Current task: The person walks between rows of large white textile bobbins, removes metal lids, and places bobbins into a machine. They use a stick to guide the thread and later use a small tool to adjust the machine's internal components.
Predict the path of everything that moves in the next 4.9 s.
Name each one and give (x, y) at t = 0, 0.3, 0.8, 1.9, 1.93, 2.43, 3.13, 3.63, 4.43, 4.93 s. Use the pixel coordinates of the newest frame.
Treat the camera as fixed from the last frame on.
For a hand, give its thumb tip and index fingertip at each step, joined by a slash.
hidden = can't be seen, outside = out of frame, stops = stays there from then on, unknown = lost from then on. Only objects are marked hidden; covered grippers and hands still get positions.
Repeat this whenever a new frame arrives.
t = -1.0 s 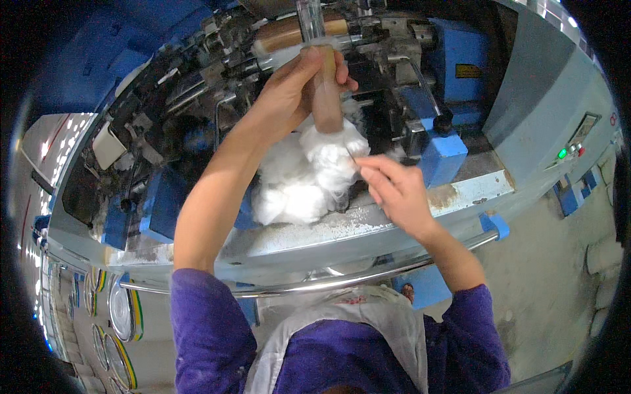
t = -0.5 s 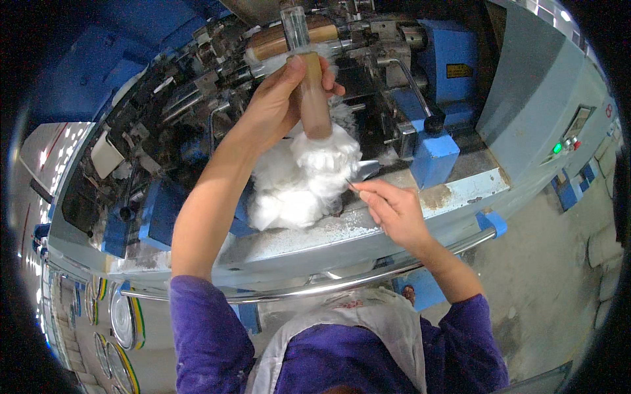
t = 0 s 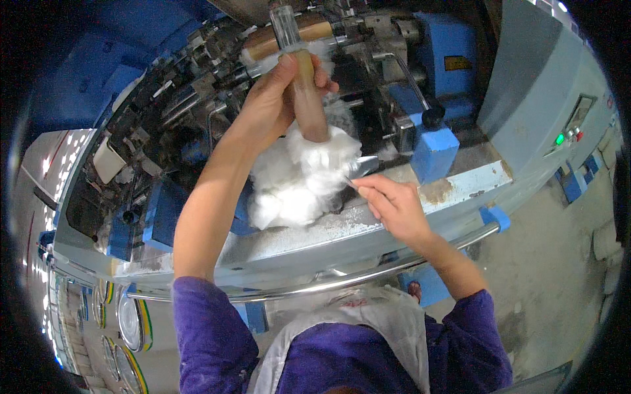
tan roller with metal end: (305, 86) (301, 87) (297, 90) (292, 94) (292, 94) (294, 95) (292, 96) (290, 95) stops
small thin metal blade tool: (353, 184) (352, 184) (351, 186) (347, 188) (347, 186) (346, 171) (348, 178) (345, 178) (340, 181) (333, 158)
left hand: (283, 56)/(319, 65) (274, 55)/(314, 65) (264, 53)/(310, 65) (264, 55)/(303, 67) (264, 55)/(303, 67) (264, 54)/(302, 67) (261, 55)/(299, 71) (258, 55)/(295, 70) stops
right hand: (362, 184)/(353, 178) (360, 179)/(350, 175) (357, 184)/(348, 179) (357, 183)/(340, 173) (358, 184)/(341, 174) (360, 180)/(345, 168) (357, 181)/(342, 168) (358, 186)/(342, 173) (353, 186)/(337, 172) (354, 179)/(338, 165)

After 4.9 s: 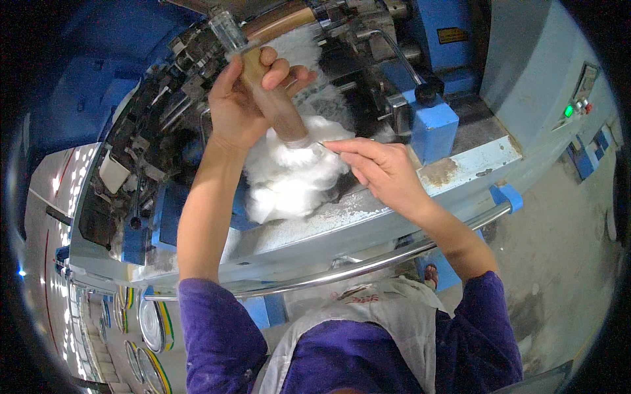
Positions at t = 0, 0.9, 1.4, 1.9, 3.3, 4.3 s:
tan roller with metal end: (267, 90) (268, 89) (267, 91) (275, 93) (265, 104) (284, 93)
small thin metal blade tool: (325, 145) (338, 165) hidden hidden hidden (339, 163)
left hand: (229, 55)/(266, 61) (229, 56)/(268, 62) (272, 71)/(302, 67) (273, 75)/(296, 54) (267, 59)/(274, 80) (285, 48)/(293, 66)
right hand: (350, 165)/(332, 152) (354, 176)/(338, 163) (464, 115)/(470, 106) (278, 165)/(287, 146) (461, 117)/(459, 110) (353, 176)/(335, 158)

